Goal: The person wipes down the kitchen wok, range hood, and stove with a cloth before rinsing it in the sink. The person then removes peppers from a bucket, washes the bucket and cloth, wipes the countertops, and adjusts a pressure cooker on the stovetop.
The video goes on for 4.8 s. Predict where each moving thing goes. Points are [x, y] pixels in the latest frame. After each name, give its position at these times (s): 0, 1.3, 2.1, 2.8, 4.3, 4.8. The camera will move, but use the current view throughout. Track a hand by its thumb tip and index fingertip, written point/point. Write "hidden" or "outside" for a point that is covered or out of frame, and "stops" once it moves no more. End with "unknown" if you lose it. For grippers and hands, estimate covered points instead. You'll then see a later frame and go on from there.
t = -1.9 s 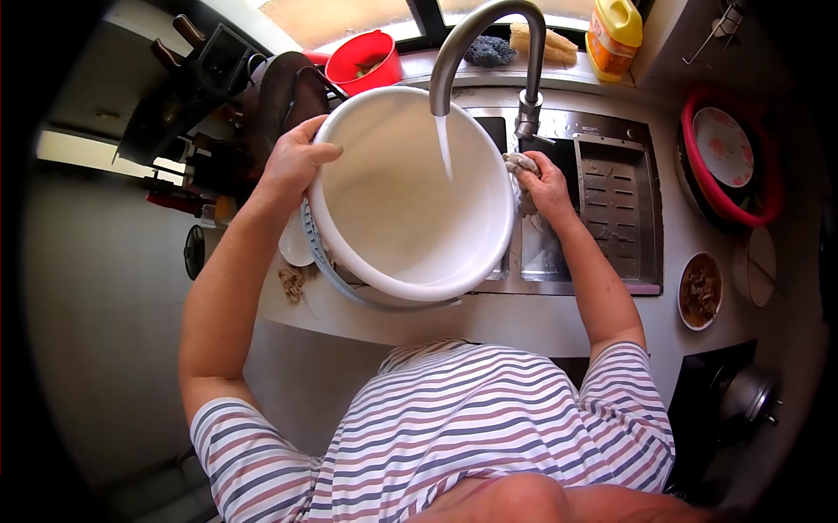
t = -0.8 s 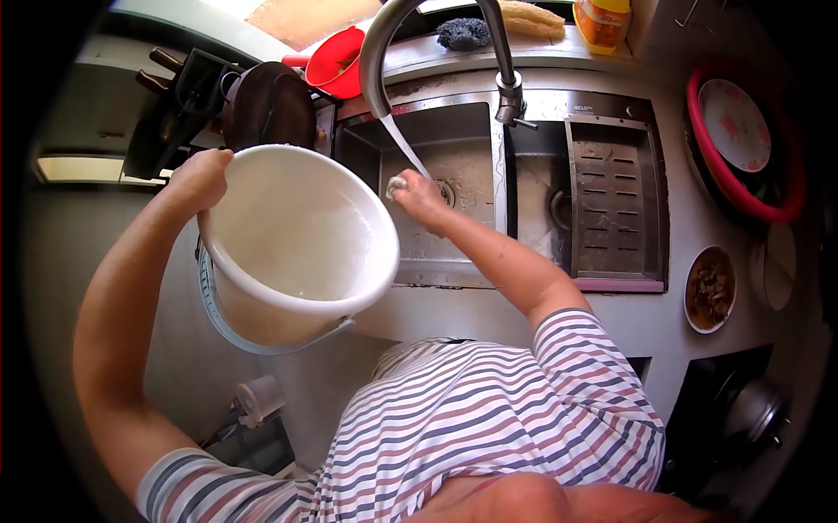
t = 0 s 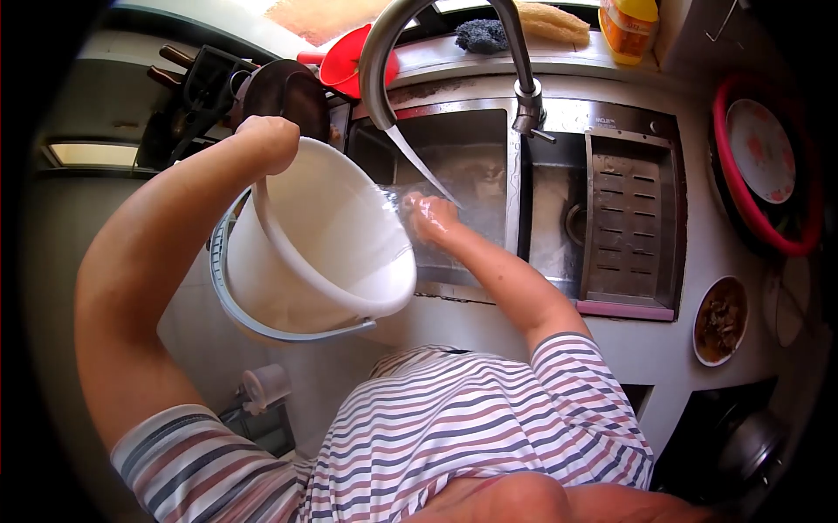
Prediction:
white plastic bucket: [318, 238] [237, 291] [267, 267] [169, 306] [238, 361] [245, 330]
grey dishcloth: [411, 209] [442, 219] [442, 219] [442, 219] hidden hidden
left hand: [273, 157]/[276, 152] [164, 221]/[176, 206] [233, 156]/[240, 130] [115, 311]/[115, 310] [243, 375]/[245, 376] [243, 347]/[245, 347]
right hand: [416, 210]/[413, 206] [360, 225]/[376, 180] [410, 204]/[407, 184] [375, 221]/[372, 224] [237, 309]/[239, 307] [242, 354]/[244, 356]

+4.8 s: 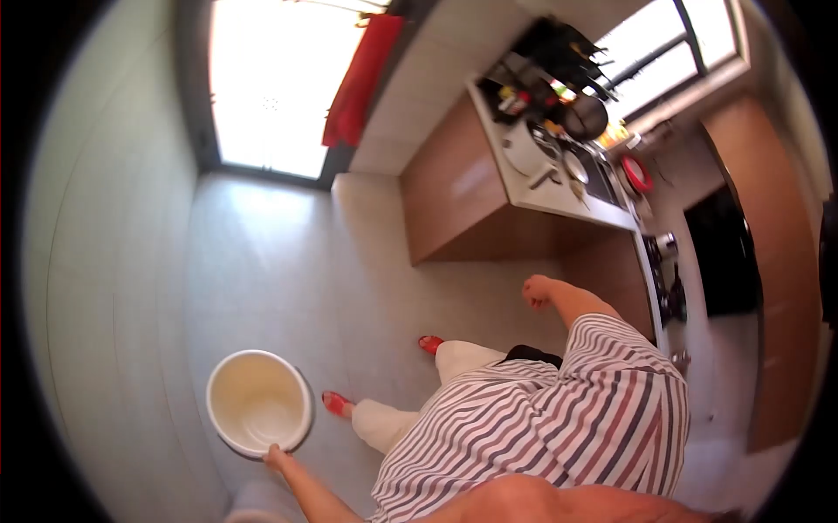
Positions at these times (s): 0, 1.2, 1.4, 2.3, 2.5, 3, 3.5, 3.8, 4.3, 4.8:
white plastic bucket: [259, 403] [430, 301] [425, 290] [348, 374] [295, 384] [228, 428] [233, 449] [226, 453] hidden hidden
white bowl: [575, 166] [596, 161] [607, 170] [325, 383] [279, 389] [210, 448] [215, 438] [218, 443] hidden hidden
left hand: [273, 443]/[268, 443] [440, 320]/[433, 320] [429, 321]/[422, 321] [338, 446]/[326, 441] [299, 456]/[291, 455] [252, 462]/[250, 462] [257, 467]/[265, 469] [257, 459]/[259, 462] [364, 378]/[362, 382] [552, 275]/[546, 273]
right hand: [532, 302]/[532, 306] [580, 172]/[578, 171] [599, 199]/[595, 198] [341, 344]/[344, 348] [295, 345]/[297, 344] [266, 370]/[267, 370] [384, 355]/[385, 357] [454, 381]/[452, 380] [546, 374]/[543, 377] [600, 266]/[598, 266]

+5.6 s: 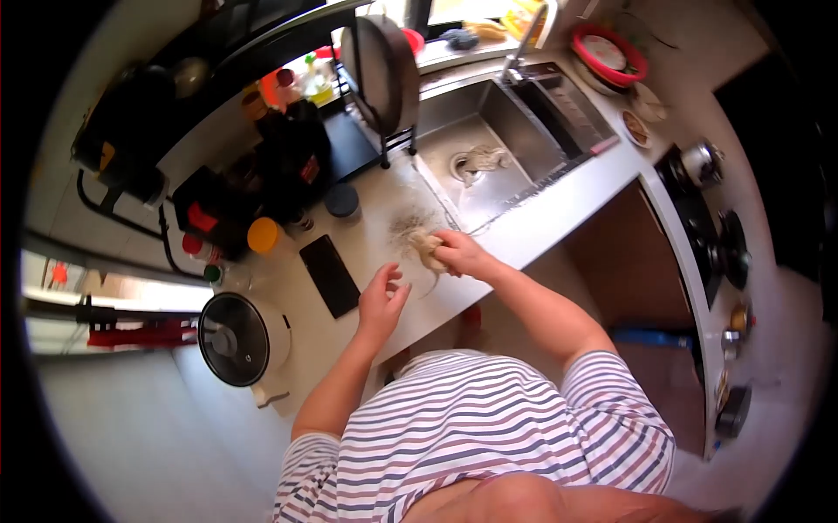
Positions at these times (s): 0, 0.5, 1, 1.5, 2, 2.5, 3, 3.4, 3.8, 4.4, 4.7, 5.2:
tattered beige rag: [427, 250] [391, 174] [421, 179] [387, 210] [306, 287] [476, 200] [442, 251] [432, 198] [418, 214] [575, 179] [609, 164] [548, 201]
black smartphone: [330, 276] [331, 272] [328, 274] [351, 328] [355, 419] [352, 351] [381, 289] [408, 292] [404, 315] [402, 275] [418, 264] [417, 254]
left hand: [405, 284]/[401, 272] [359, 297]/[326, 297] [353, 291]/[322, 293] [367, 349]/[360, 341] [365, 440]/[356, 426] [348, 371]/[348, 359] [377, 304]/[381, 305] [407, 308]/[410, 310] [401, 330]/[403, 333] [397, 289]/[394, 291] [413, 279]/[413, 284] [408, 270]/[412, 280]
right hand: [438, 252]/[428, 248] [401, 181]/[392, 173] [430, 185]/[425, 180] [385, 226]/[381, 217] [305, 305]/[301, 297] [480, 205]/[480, 200] [464, 269]/[457, 264] [436, 221]/[431, 217] [422, 249]/[421, 250] [589, 177]/[583, 173] [624, 166]/[619, 162] [546, 225]/[538, 218]

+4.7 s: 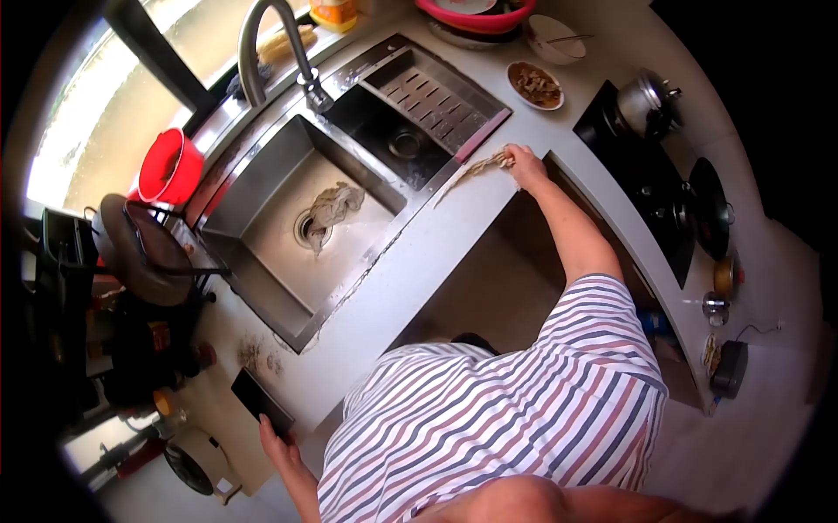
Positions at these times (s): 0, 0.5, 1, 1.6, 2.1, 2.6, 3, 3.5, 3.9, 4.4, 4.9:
grey dishcloth: [334, 209] [334, 209] [334, 209] [334, 209] [334, 209] [334, 209] [334, 209] [334, 209] [292, 172] [301, 187] [304, 181]
tattered beige rag: [488, 165] [375, 287] [371, 242] [343, 155] [275, 245] [306, 168] [311, 180] [300, 194] [281, 163] [294, 162] [296, 162]
black smartphone: [262, 401] [255, 395] [243, 395] [241, 388] [220, 371] stops
left hand: [262, 417]/[268, 413] [255, 410]/[265, 412] [246, 406]/[252, 405] [251, 403]/[244, 408] [286, 251]/[275, 241] [305, 176]/[302, 175] [312, 182]/[306, 180] [291, 192]/[285, 194] [303, 176]/[296, 164] [300, 147]/[290, 138] [279, 135]/[271, 138]
right hand: [515, 159]/[507, 155] [378, 321]/[364, 317] [388, 250]/[378, 247] [350, 149]/[344, 146] [279, 229]/[271, 227] [311, 104]/[316, 102] [313, 155]/[306, 153] [313, 185]/[311, 184] [282, 148]/[269, 147] [301, 147]/[291, 148] [311, 154]/[296, 177]

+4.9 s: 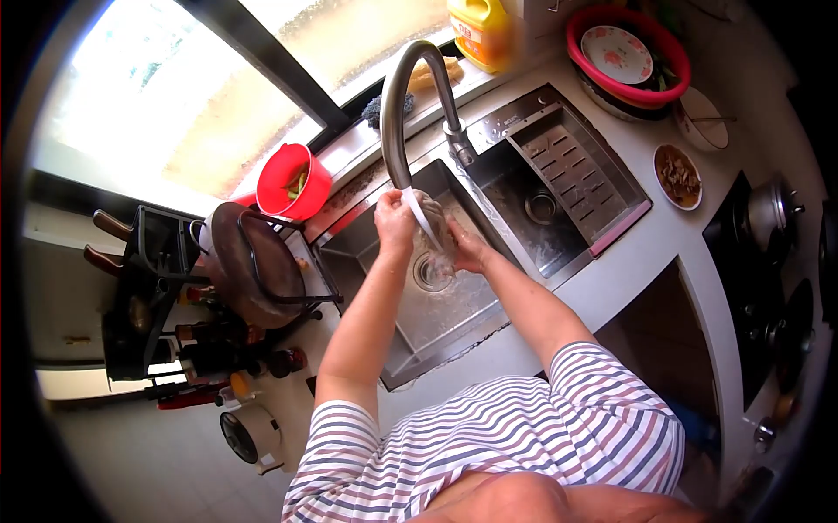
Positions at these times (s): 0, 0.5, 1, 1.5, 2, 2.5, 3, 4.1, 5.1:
grey dishcloth: [435, 229] [442, 270] [441, 277] [443, 278] [434, 295] [428, 314] [427, 291] hidden hidden
tattered beige rag: [432, 222] [446, 272] [444, 274] [442, 275] [433, 295] [427, 315] [426, 291] [413, 297] [415, 298]
left hand: [419, 196]/[410, 195] [428, 276]/[430, 241] [440, 276]/[438, 264] [453, 299]/[444, 295] [445, 311]/[427, 283] [414, 309]/[417, 285] [433, 300]/[426, 292] [430, 310]/[413, 303] [432, 313]/[414, 305]
right hand: [449, 216]/[428, 231] [430, 266]/[424, 266] [442, 290]/[441, 285] [461, 236]/[462, 227] [436, 292]/[419, 268] [418, 327]/[424, 323] [429, 292]/[430, 286] [529, 73]/[520, 60] [527, 91]/[522, 87]

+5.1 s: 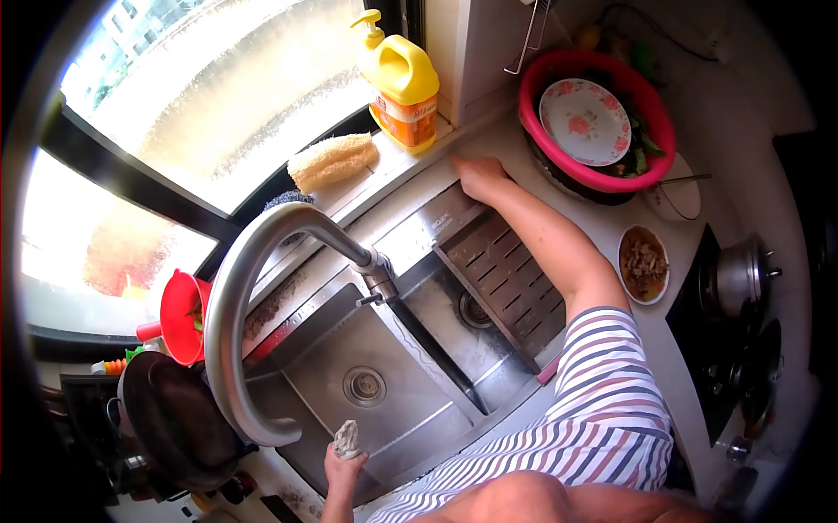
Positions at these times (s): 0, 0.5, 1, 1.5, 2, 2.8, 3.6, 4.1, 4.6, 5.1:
left hand: [367, 454]/[348, 444] [371, 453]/[352, 444] [375, 456]/[354, 447] [379, 457]/[356, 449] [381, 458]/[359, 450] [378, 461]/[357, 454] [376, 465]/[355, 457] [380, 462]/[358, 454] [378, 468]/[356, 459] [378, 470]/[356, 460]
right hand: [463, 175]/[456, 167] [457, 157]/[445, 139] [442, 133]/[437, 122] [442, 136]/[434, 121] [439, 144]/[436, 127] [429, 135]/[439, 135] [438, 132]/[430, 125] [427, 133]/[435, 131] [445, 132]/[447, 126] [455, 141]/[437, 123]

